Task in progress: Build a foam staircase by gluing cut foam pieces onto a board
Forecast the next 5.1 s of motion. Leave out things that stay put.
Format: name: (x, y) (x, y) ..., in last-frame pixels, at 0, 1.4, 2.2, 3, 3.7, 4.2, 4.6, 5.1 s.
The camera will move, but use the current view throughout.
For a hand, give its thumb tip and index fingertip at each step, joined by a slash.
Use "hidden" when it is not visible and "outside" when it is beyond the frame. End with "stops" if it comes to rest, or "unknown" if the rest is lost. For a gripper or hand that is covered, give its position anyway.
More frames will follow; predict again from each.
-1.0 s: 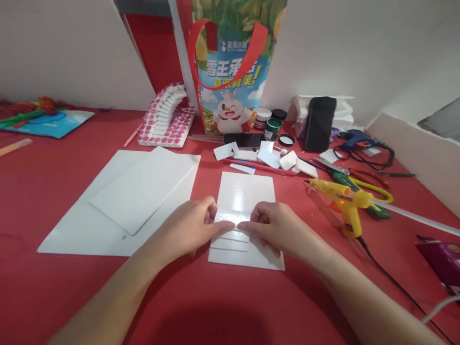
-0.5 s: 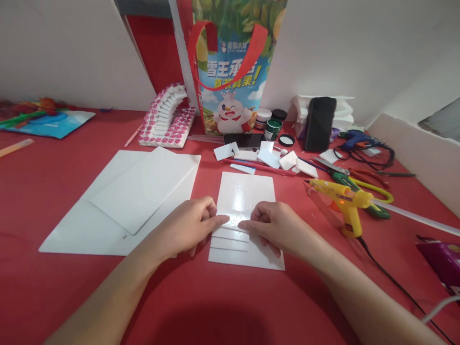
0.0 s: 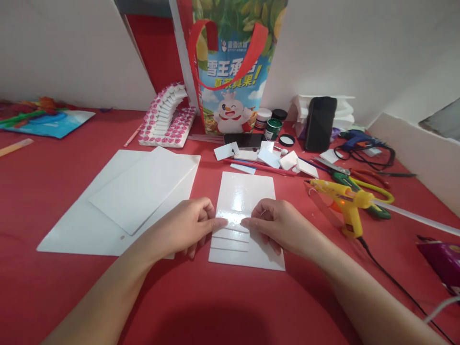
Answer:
white foam board with steps: (247, 218) (257, 240) (238, 239) (243, 250) stops
left hand: (227, 218)/(210, 224) (238, 249)/(231, 217) (228, 207)/(273, 201) (247, 212)/(249, 198) (245, 213)/(250, 200) (247, 213)/(248, 198) (245, 213)/(247, 199) (245, 210)/(244, 196)
right hand: (242, 221)/(258, 226) (259, 202)/(263, 222) (283, 185)/(273, 182) (268, 170)/(255, 167) (251, 174)/(253, 167) (266, 165)/(260, 168) (270, 166)/(263, 166) (286, 153)/(275, 151)

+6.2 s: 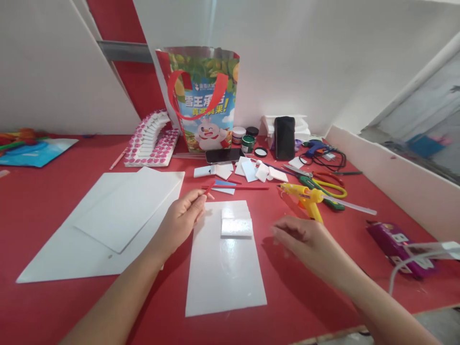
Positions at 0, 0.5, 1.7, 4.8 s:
scissors with yellow and orange handles: (318, 178) (318, 178) (318, 178) (266, 229)
long red straw piece: (203, 193) (204, 194) (185, 200) (185, 200)
short red straw piece: hidden hidden (224, 209) (215, 196)
left hand: (208, 195)/(214, 199) (207, 198)/(211, 199) (221, 214)/(223, 212) (215, 198)/(218, 208)
right hand: (272, 229)/(275, 242) (246, 181)/(242, 188) (229, 215)/(228, 215) (247, 244)/(265, 245)

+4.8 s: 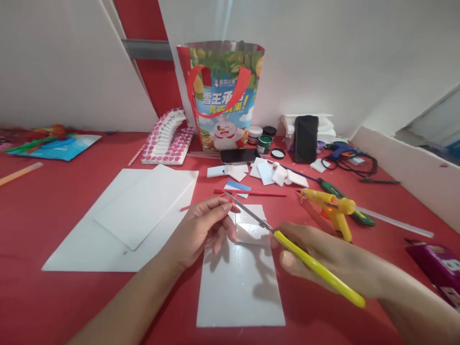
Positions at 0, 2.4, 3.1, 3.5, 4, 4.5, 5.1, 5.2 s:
scissors with yellow and orange handles: (291, 244) (285, 254) (286, 257) (286, 272) (273, 291) (296, 294) (325, 266) (318, 254)
short red straw piece: (231, 201) (239, 210) (240, 211) (242, 224) (226, 249) (217, 238) hidden hidden
left hand: (232, 203)/(235, 214) (239, 216)/(240, 226) (239, 216)/(239, 228) (243, 231)/(243, 243) (231, 254)/(232, 269) (224, 237)/(220, 258) (216, 189)/(211, 215) (212, 190)/(205, 217)
right hand: (269, 261)/(287, 261) (264, 267)/(273, 260) (262, 262)/(275, 264) (260, 282)/(272, 283) (247, 303)/(266, 315) (271, 295)/(289, 305) (318, 268)/(342, 286) (316, 255)/(335, 268)

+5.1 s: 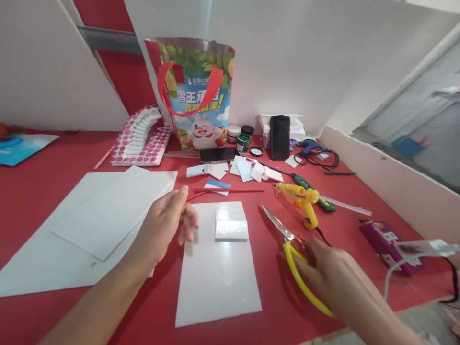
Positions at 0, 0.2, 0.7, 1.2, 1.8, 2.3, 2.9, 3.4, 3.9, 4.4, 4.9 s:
scissors with yellow and orange handles: (296, 249) (291, 239) (278, 224) stops
short red straw piece: hidden hidden hidden (160, 189) (201, 228) hidden hidden hidden hidden hidden hidden
tiny red straw snippet: hidden hidden hidden (176, 189) (242, 232) (242, 242) stops
left hand: (192, 187)/(189, 213) (189, 188)/(183, 215) (186, 192)/(191, 186) (167, 188)/(168, 188) (205, 233)/(202, 240) (232, 248)/(224, 256) (233, 248)/(224, 254) (230, 248)/(221, 253) stops
right hand: (291, 252)/(310, 264) (289, 241)/(304, 250) (252, 208)/(252, 222) (188, 199)/(187, 206) (245, 237)/(244, 239) (248, 242)/(247, 248) (250, 243)/(246, 245) stops

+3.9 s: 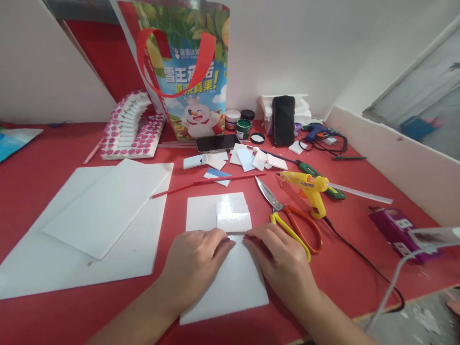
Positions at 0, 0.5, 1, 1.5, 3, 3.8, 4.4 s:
white foam board with steps: (221, 249) (221, 249) (221, 249) (221, 249) (221, 249) (221, 249) (210, 242)
left hand: (230, 240)/(223, 247) (228, 240)/(222, 247) (231, 242)/(221, 248) (233, 243)/(221, 248) (226, 242)/(219, 244) (224, 243)/(224, 250) (236, 239)/(237, 243)

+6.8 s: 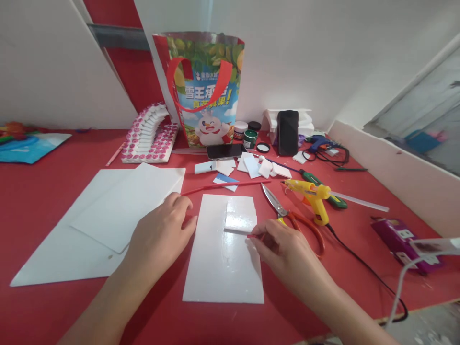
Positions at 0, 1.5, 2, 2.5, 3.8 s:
scissors with yellow and orange handles: (289, 218) (289, 218) (289, 218) (289, 218) (297, 250)
tiny red straw snippet: (249, 235) (254, 236) (253, 235) (254, 237) (241, 219)
left hand: (190, 215)/(189, 218) (248, 242)/(250, 244) (248, 239)/(252, 242) (250, 241)/(255, 241) (243, 220)/(241, 222)
right hand: (255, 238)/(255, 243) (257, 237)/(259, 242) (256, 236)/(258, 244) (257, 236)/(257, 239) (280, 256)/(276, 231)

